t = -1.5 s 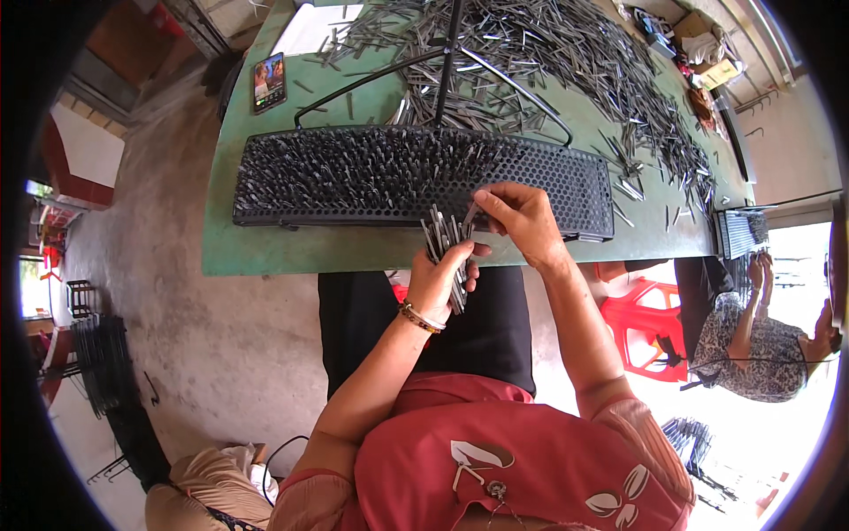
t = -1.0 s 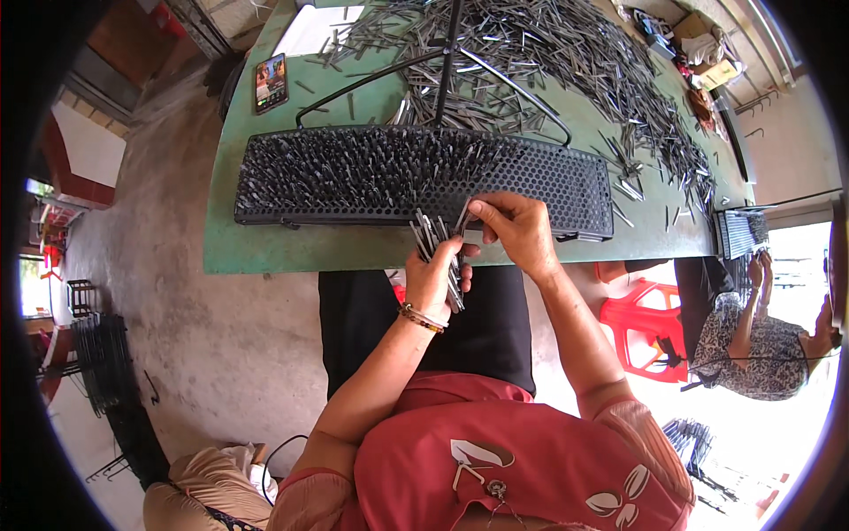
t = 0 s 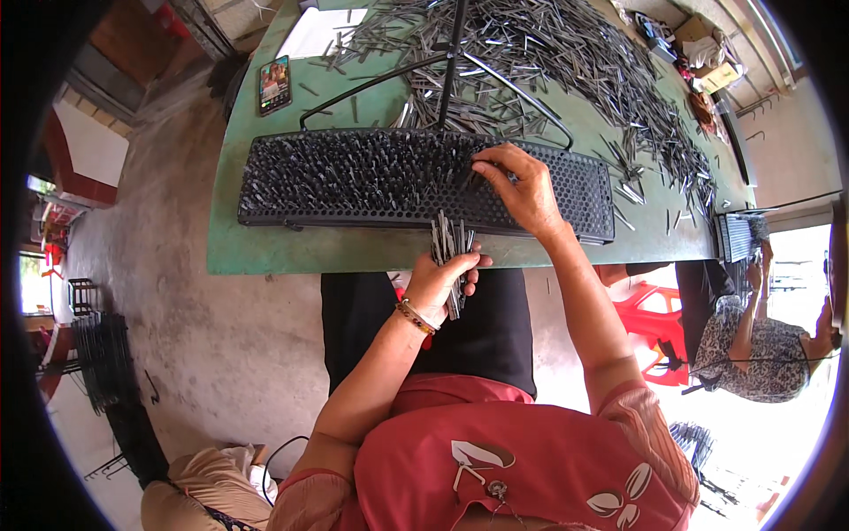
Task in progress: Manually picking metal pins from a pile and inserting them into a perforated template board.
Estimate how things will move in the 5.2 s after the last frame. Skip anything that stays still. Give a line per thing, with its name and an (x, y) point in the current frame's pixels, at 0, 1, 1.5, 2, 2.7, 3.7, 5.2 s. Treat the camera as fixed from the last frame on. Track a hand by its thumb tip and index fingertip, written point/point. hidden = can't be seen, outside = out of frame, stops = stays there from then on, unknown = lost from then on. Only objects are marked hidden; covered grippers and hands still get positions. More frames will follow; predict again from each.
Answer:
small pinch of metal pins: hidden hidden (464, 227) (463, 181) hidden hidden hidden
left hand: (474, 256)/(478, 249) (476, 264)/(473, 252) (482, 273)/(479, 254) (468, 261)/(470, 257) (443, 229)/(466, 235) (461, 245)/(466, 246) (455, 244)/(463, 242)
right hand: (480, 168)/(480, 157) (468, 185)/(467, 173) (466, 206)/(464, 213) (470, 157)/(472, 156) (456, 201)/(459, 202) (456, 167)/(456, 154) (476, 224)/(472, 211)

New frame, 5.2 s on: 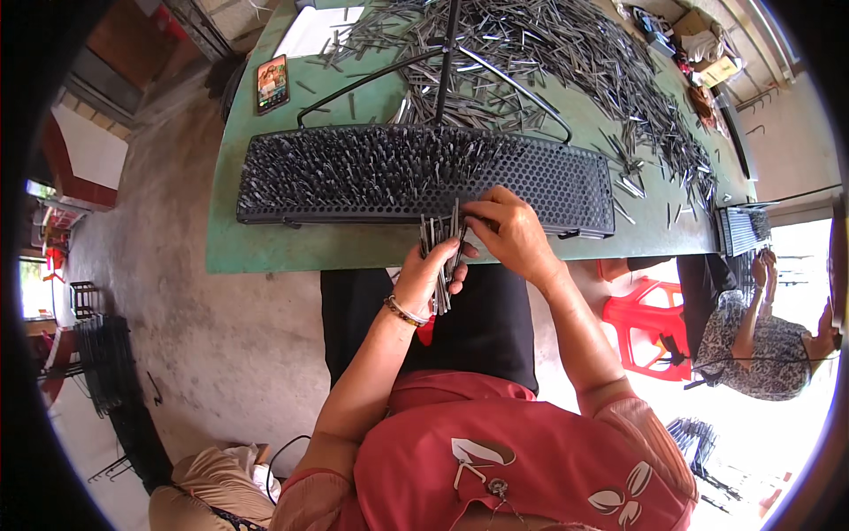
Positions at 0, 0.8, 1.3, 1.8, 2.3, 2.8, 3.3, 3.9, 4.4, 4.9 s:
small pinch of metal pins: hidden hidden hidden (463, 231) (465, 230) (442, 178) hidden hidden hidden hidden
left hand: (454, 239)/(462, 237) (463, 248)/(464, 243) (467, 252)/(460, 249) (467, 250)/(458, 247) (463, 247)/(455, 246) (459, 248)/(461, 246) (455, 252)/(462, 247) (462, 253)/(465, 242) (460, 253)/(465, 244) (458, 246)/(461, 238)
right hand: (474, 219)/(471, 206) (482, 183)/(476, 181) (468, 181)/(465, 181) (463, 212)/(462, 212) (468, 214)/(467, 212) (454, 172)/(456, 162) (434, 185)/(434, 174) (463, 161)/(463, 156) (435, 193)/(432, 179) (459, 212)/(460, 214)

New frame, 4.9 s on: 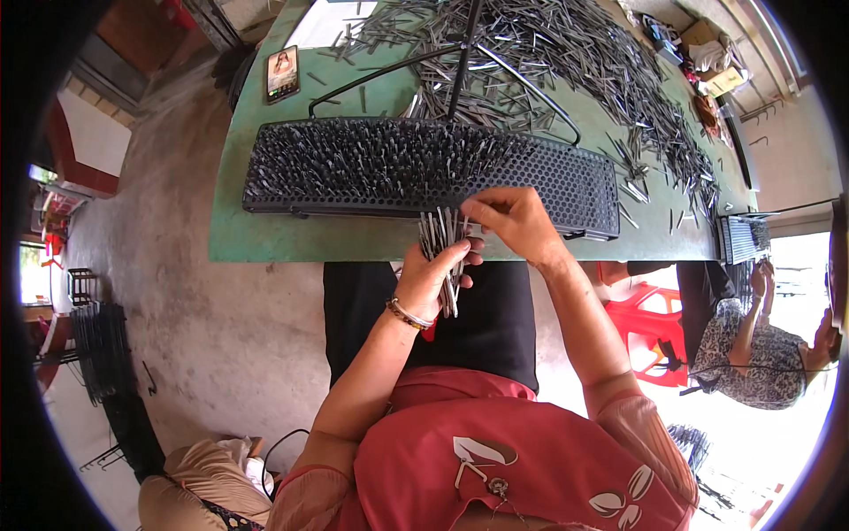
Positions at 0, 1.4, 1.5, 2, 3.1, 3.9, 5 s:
bundle of metal pins: (444, 258) (365, 239) (370, 243) (419, 270) (405, 264) (401, 277) (388, 278)
small pinch of metal pins: hidden hidden hidden (448, 262) (445, 177) hidden hidden
small pinch of metal pins: hidden hidden hidden hidden hidden (429, 248) (437, 184)
left hand: (465, 242)/(469, 234) (385, 234)/(371, 213) (394, 239)/(384, 217) (441, 267)/(443, 261) (426, 264)/(426, 264) (426, 280)/(427, 277) (392, 295)/(384, 284)
right hand: (468, 208)/(469, 210) (445, 208)/(445, 196) (436, 218)/(436, 207) (452, 237)/(450, 239) (455, 193)/(453, 179) (438, 224)/(435, 226) (445, 174)/(445, 163)

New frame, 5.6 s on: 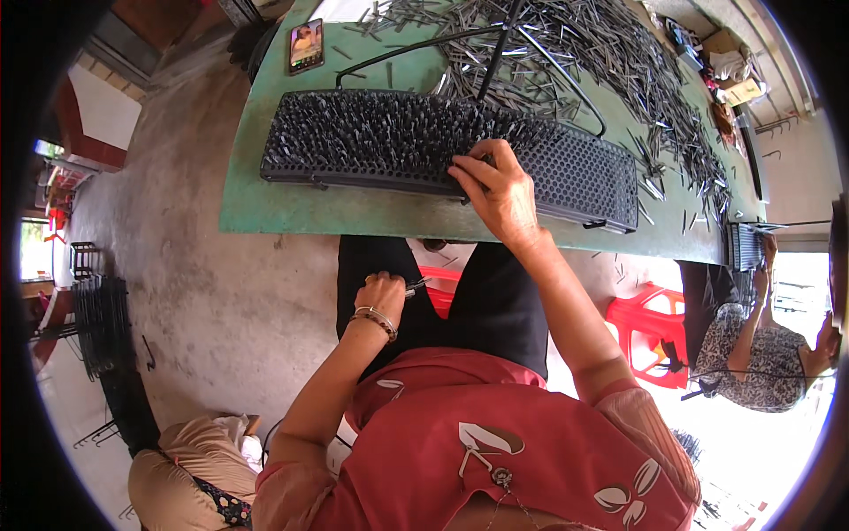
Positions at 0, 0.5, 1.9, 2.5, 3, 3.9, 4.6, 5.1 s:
bundle of metal pins: (410, 287) (401, 254) (440, 238) (476, 233) (476, 237) (487, 239) (504, 228) (510, 220)
small pinch of metal pins: hidden hidden hidden (519, 170) (521, 147) hidden hidden hidden
small pinch of metal pins: hidden hidden hidden hidden hidden hidden (525, 211) (551, 135)
left hand: (395, 300)/(390, 290) (426, 259)/(424, 262) (471, 241)/(466, 235) (501, 236)/(499, 234) (501, 238)/(501, 230) (510, 243)/(512, 234) (529, 235)/(529, 228) (532, 222)/(536, 224)
right hand: (461, 172)/(462, 158) (445, 246)/(443, 235) (473, 178)/(477, 165) (534, 150)/(531, 152) (530, 141)/(535, 136) (518, 156)/(521, 143) (532, 183)/(525, 191) (561, 122)/(560, 117)

